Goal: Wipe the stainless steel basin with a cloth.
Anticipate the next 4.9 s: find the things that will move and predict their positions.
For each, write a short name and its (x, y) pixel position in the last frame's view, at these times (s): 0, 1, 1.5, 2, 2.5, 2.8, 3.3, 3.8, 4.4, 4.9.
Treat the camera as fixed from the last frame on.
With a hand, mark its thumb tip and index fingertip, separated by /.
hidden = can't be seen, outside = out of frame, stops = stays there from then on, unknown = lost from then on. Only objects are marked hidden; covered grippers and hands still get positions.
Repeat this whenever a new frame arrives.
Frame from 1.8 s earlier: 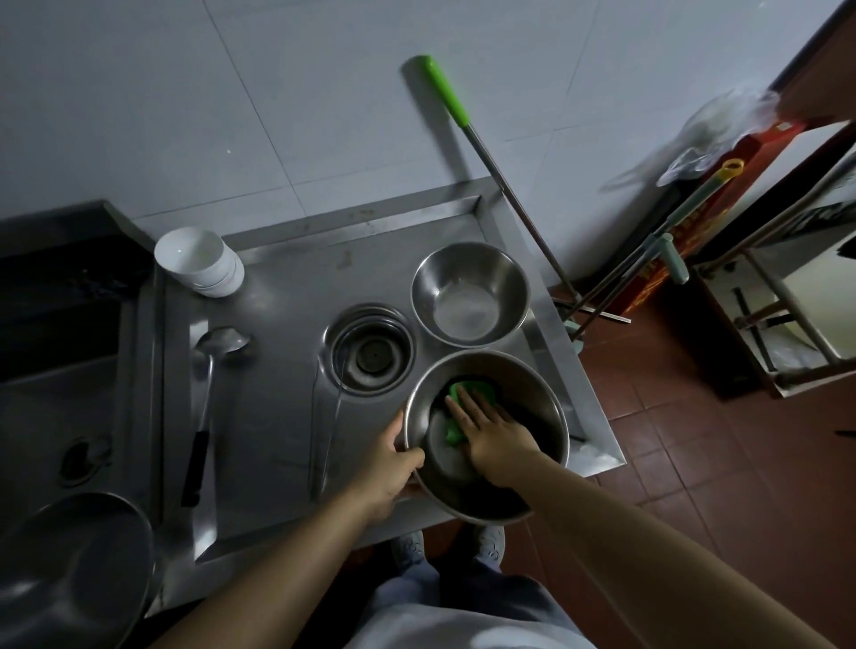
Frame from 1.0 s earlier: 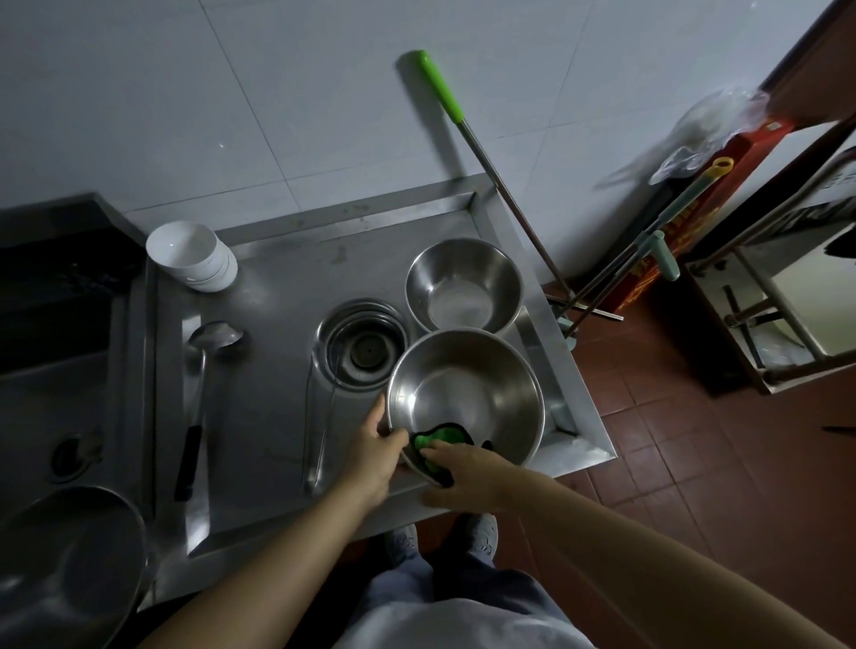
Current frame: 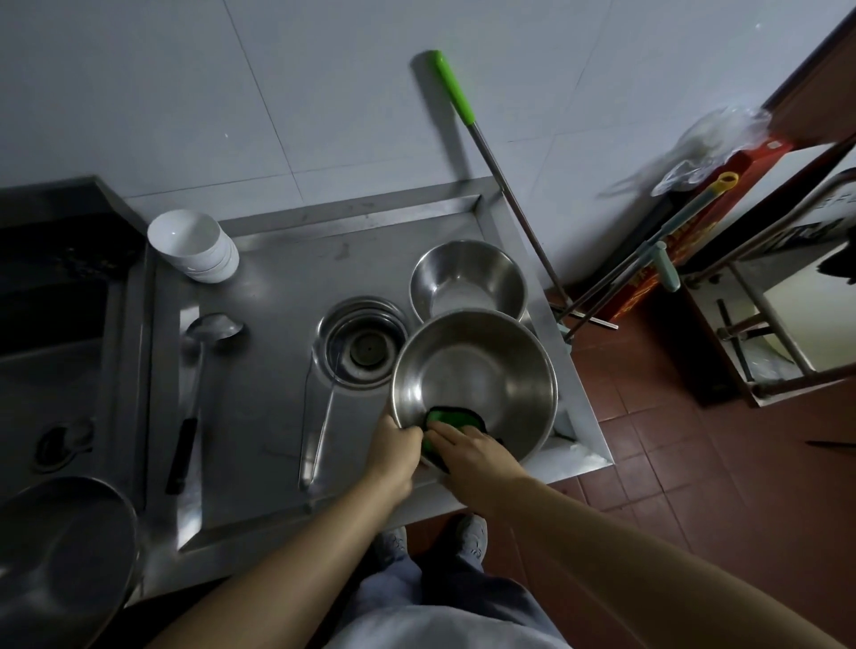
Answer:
large stainless steel basin: (475, 391) (469, 378) (454, 379) (463, 381) (445, 380) (451, 367) (444, 397) (435, 394) (465, 422) (452, 410)
green cloth with black trim: (452, 428) (447, 423) (474, 411) (448, 424) (475, 406) (469, 405) (467, 419) (459, 416) (420, 414) (461, 444)
left hand: (418, 437)/(421, 403) (409, 424)/(414, 405) (391, 369)/(388, 339) (403, 422)/(403, 405) (383, 371)/(386, 348) (415, 410)/(397, 385) (379, 409)/(393, 385) (364, 391)/(384, 372) (392, 432)/(404, 401) (387, 414)/(399, 384)
right hand: (444, 474)/(424, 429) (457, 460)/(446, 448) (481, 461)/(475, 454) (450, 450)/(441, 445) (488, 461)/(480, 452) (463, 443)/(451, 426) (472, 472)/(459, 451) (456, 450)/(444, 409) (437, 440)/(417, 397) (467, 469)/(465, 460)

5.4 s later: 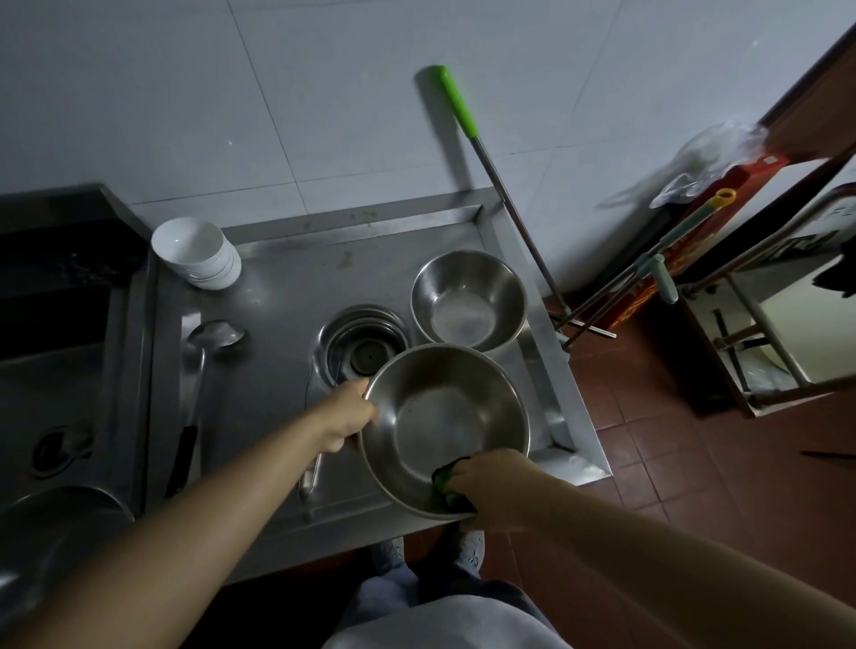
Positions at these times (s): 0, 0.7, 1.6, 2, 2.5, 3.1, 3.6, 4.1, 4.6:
large stainless steel basin: (444, 430) (446, 393) (436, 352) (450, 375) (438, 396) (423, 399) (427, 413) (428, 412) (417, 409)
green cloth with black trim: (451, 482) (475, 436) (538, 320) (493, 327) (460, 350) (431, 353) (455, 344) (475, 345) (456, 353)
left hand: (373, 426)/(391, 406) (424, 444)/(413, 441) (414, 314)/(410, 349) (419, 328)/(407, 372) (415, 339)/(423, 376) (393, 340)/(401, 379) (375, 364)/(382, 391) (356, 360)/(373, 379) (344, 359)/(362, 371)
right hand: (462, 521)/(456, 496) (480, 445)/(466, 431) (521, 326)/(530, 310) (507, 321)/(492, 314) (450, 383)/(450, 357) (436, 360)/(429, 346) (463, 337)/(451, 330) (484, 346)/(474, 338) (446, 380)/(447, 351)

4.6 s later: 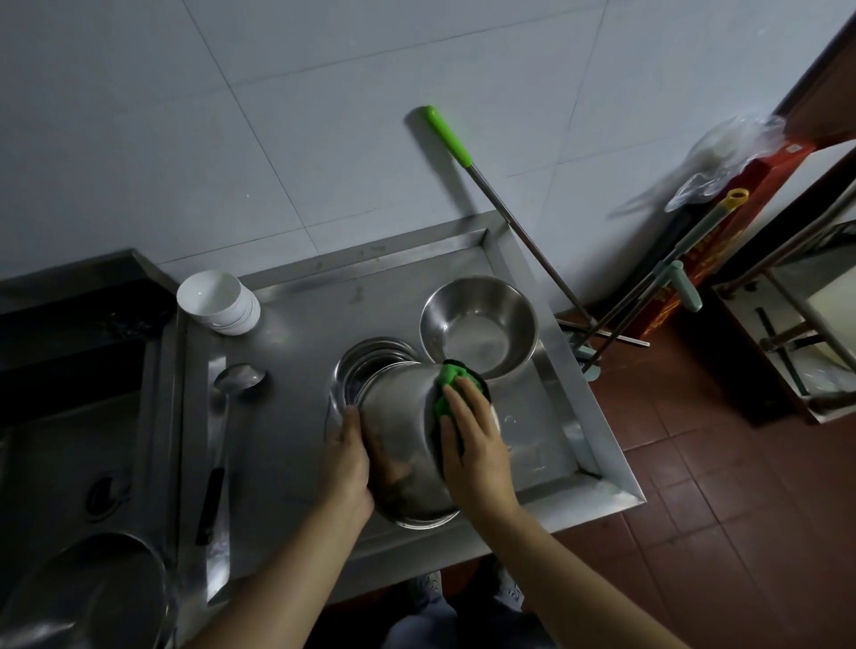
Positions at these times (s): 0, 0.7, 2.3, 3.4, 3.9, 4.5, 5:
large stainless steel basin: (425, 444) (446, 510) (411, 447) hidden hidden (398, 510) (390, 491)
green cloth with black trim: (456, 387) (408, 453) (374, 459) hidden hidden (414, 414) (412, 407)
left hand: (349, 399)/(369, 408) (376, 488)/(406, 492) (344, 455)/(382, 454) unknown
right hand: (447, 416)/(448, 385) (402, 500)/(392, 473) (378, 495)/(363, 482) unknown

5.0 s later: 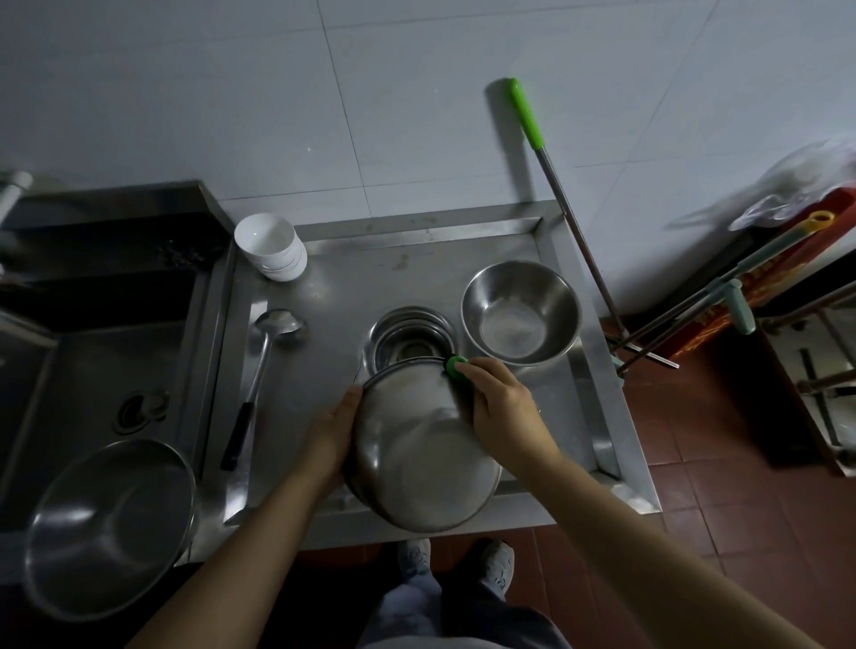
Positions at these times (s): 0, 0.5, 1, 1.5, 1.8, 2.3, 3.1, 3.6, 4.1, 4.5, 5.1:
large stainless steel basin: (423, 446) (424, 414) (393, 407) (284, 406) (209, 415) (132, 511) (162, 507) (141, 501) stops
green cloth with black trim: (457, 369) (431, 377) (480, 362) (397, 409) (316, 451) (181, 542) (212, 516) (263, 507) (418, 457) (577, 386) (536, 317)
left hand: (358, 379)/(378, 402) (350, 376)/(371, 395) (325, 354)/(348, 377) (323, 455)/(310, 443) (229, 520)/(211, 523) (63, 646)/(42, 568) (86, 593)/(66, 551) (118, 564)/(112, 524) (307, 469)/(304, 443) (481, 405)/(467, 385) (492, 345)/(486, 331)
right hand: (462, 382)/(456, 363) (433, 426)/(421, 384) (490, 395)/(474, 364) (353, 365)/(372, 396) (269, 420)/(292, 426) (152, 506)/(156, 527) (171, 505)/(185, 501) (204, 497)/(252, 481) (368, 439)/(396, 425) (566, 377)/(560, 361) (553, 324)/(535, 314)

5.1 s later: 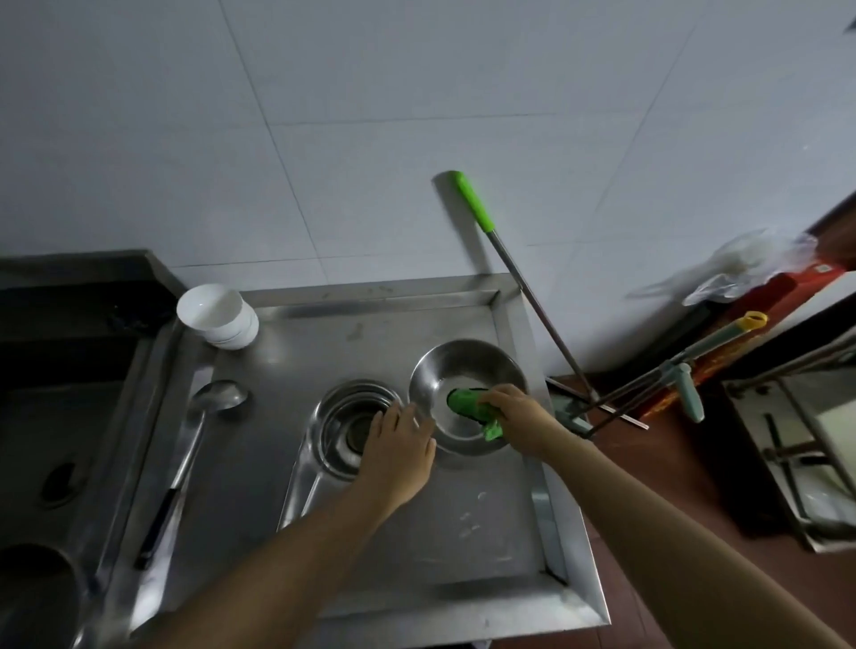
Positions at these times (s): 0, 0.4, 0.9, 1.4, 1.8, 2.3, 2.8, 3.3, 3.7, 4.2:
smaller stainless steel basin: (468, 393) (468, 393) (468, 393) (468, 393) (484, 410) (493, 415) (495, 439) (482, 432) (466, 432) (467, 448)
green cloth with black trim: (476, 409) (471, 445) (462, 446) (453, 463) (453, 461) (457, 474) (453, 504) (471, 516) (430, 514) (453, 541)
left hand: (428, 441)/(426, 422) (424, 451)/(438, 423) (429, 450)/(437, 426) (429, 455)/(439, 424) (422, 458)/(437, 423) (454, 447)/(453, 435) (429, 465)/(435, 466) (437, 454)/(421, 429) (413, 488)/(418, 479) (384, 465)/(389, 460)
right hand: (492, 419)/(476, 405) (478, 481)/(455, 439) (482, 457)/(476, 436) (450, 477)/(457, 450) (464, 471)/(462, 463) (476, 504)/(464, 477) (454, 527)/(458, 505) (502, 548)/(489, 535) (460, 541)/(452, 526) (474, 543)/(460, 527)

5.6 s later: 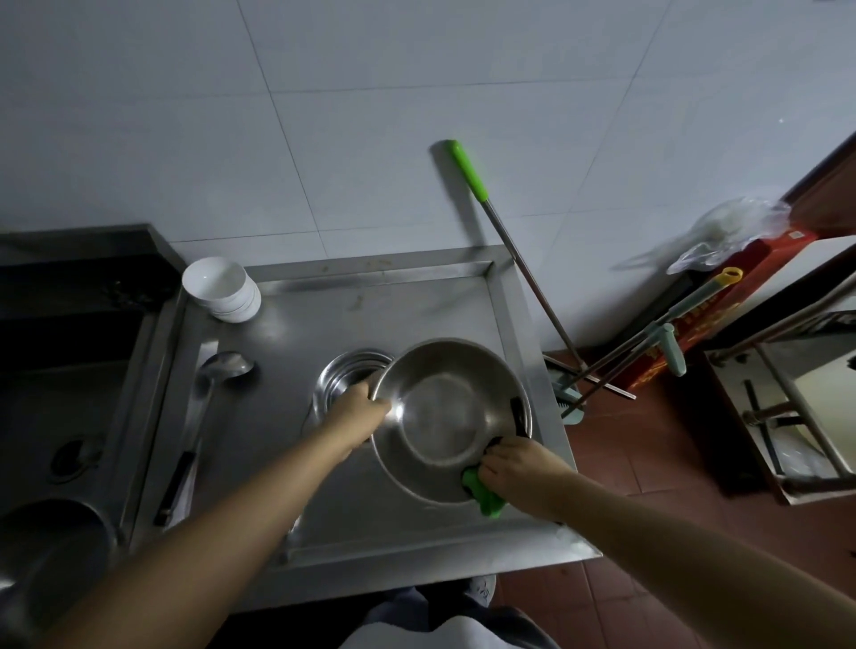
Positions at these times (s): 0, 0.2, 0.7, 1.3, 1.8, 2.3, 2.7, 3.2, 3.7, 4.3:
smaller stainless steel basin: (449, 420) (463, 388) (450, 418) (449, 382) (440, 417) (452, 381) (451, 382) (473, 400) (479, 411) (465, 407)
green cloth with black trim: (484, 488) (463, 467) (481, 487) (431, 459) (467, 485) (449, 458) (467, 455) (444, 397) (444, 398) (456, 439)
left hand: (387, 407)/(394, 386) (423, 416)/(406, 407) (384, 431)/(390, 418) (426, 432)/(426, 430) (370, 420)/(380, 408) (415, 428)/(414, 405) (395, 410)/(401, 391) (416, 427)/(422, 408) (416, 436)/(428, 407) (409, 437)/(413, 405)
right hand: (511, 493)/(503, 489) (486, 480)/(477, 469) (498, 484)/(486, 475) (456, 456)/(446, 451) (494, 484)/(482, 479) (476, 477)/(463, 459) (477, 454)/(449, 424) (453, 428)/(441, 395) (449, 431)/(433, 389) (476, 464)/(464, 455)

